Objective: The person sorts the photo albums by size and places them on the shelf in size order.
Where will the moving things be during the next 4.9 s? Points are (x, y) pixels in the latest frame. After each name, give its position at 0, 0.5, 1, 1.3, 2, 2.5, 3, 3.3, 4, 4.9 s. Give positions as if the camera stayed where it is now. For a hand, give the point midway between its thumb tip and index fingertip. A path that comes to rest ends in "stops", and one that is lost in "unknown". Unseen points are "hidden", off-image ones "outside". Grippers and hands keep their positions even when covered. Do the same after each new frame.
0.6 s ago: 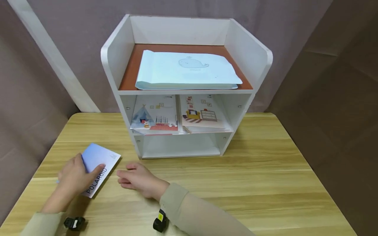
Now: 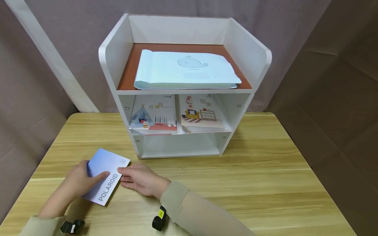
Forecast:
blue Polaroid photo album: (104, 176) (110, 177) (114, 177) (117, 180) (138, 183) (152, 180) (161, 177) (166, 175) (175, 161) (172, 153)
left hand: (106, 167) (109, 169) (110, 167) (108, 173) (127, 180) (141, 175) (150, 172) (153, 167) (164, 169) (162, 166)
right hand: (126, 171) (132, 170) (136, 175) (136, 174) (155, 174) (169, 169) (177, 165) (180, 164) (192, 155) (186, 161)

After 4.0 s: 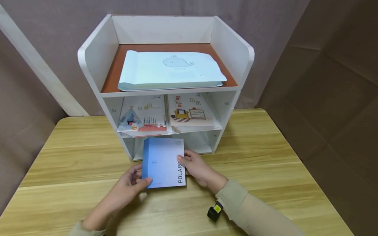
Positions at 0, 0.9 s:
blue Polaroid photo album: (164, 162) (161, 155)
right hand: (184, 155) (179, 161)

